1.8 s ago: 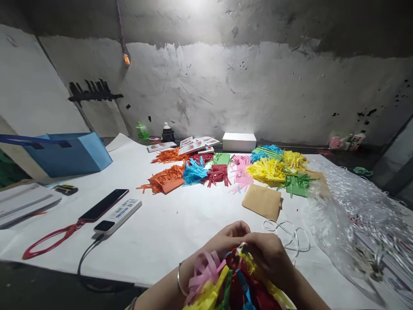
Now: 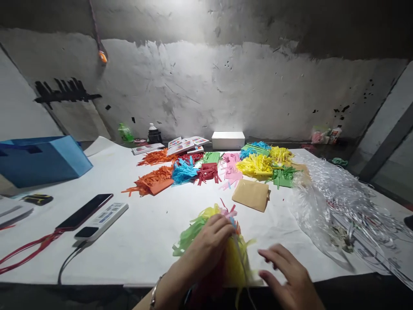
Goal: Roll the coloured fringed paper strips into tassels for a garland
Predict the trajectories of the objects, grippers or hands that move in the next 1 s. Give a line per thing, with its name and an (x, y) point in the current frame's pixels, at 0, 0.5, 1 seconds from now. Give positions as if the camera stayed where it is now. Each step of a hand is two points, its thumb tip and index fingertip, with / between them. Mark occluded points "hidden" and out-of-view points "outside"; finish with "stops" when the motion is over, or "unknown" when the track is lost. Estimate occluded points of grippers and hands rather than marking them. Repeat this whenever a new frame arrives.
multicoloured paper tassel bunch on white string: (214, 251) (222, 255) (234, 261)
left hand: (230, 232)/(236, 239) (229, 263)/(239, 230) (244, 281)/(231, 220)
right hand: (264, 270)/(260, 259) (248, 248)/(251, 266) (242, 257)/(246, 265)

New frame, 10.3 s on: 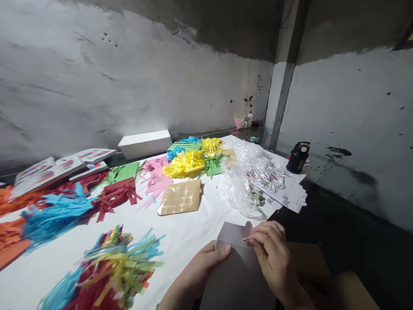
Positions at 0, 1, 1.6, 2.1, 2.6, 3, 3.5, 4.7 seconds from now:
flat white printed packaging box: (236, 274) (267, 268) (262, 271) (260, 271) (250, 263) (239, 244) (228, 279) (235, 268)
left hand: (232, 246)/(239, 247) (263, 233)/(266, 241) (263, 241)/(266, 239) (257, 242)/(260, 244) (235, 226)/(238, 225) (244, 264)/(235, 240) (206, 287)/(221, 267) (203, 261)/(204, 243)
right hand: (258, 239)/(253, 243) (280, 248)/(275, 241) (281, 248)/(278, 246) (278, 252)/(274, 259) unknown

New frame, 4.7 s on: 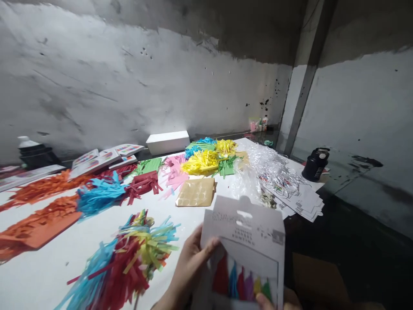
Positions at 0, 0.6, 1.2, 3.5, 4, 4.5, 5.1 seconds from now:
flat white printed packaging box: (244, 258) (179, 290) (193, 309) (198, 272) (202, 260) (200, 260) (194, 267)
left hand: (216, 246)/(217, 232) outside/(172, 300) outside/(184, 298) (164, 268)/(164, 257) (167, 267)/(166, 253) (173, 279)/(167, 258) (164, 284)/(182, 268)

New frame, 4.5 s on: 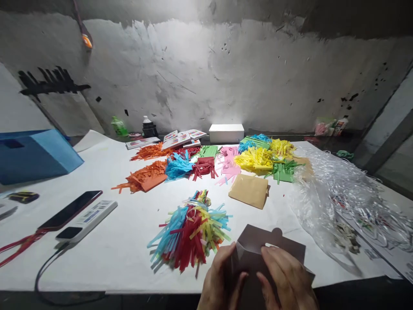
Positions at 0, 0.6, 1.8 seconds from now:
flat white printed packaging box: (268, 271) (268, 279) (257, 279)
left hand: (237, 272)/(232, 246) (238, 279)/(246, 266) (231, 257)/(227, 235)
right hand: (267, 272)/(267, 253) (260, 265)/(254, 276) unknown

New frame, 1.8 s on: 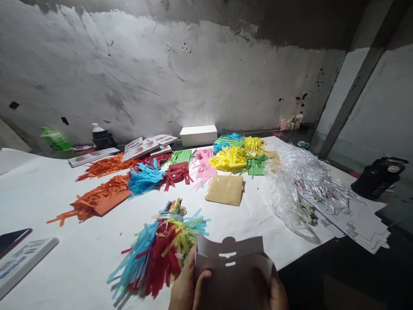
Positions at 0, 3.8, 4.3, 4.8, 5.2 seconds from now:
flat white printed packaging box: (232, 279) (226, 278) (225, 278) (222, 288) (218, 290)
left hand: (204, 265)/(202, 243) (192, 282)/(188, 298) (188, 275)/(192, 287) (185, 278)/(194, 279) (189, 269)/(200, 266)

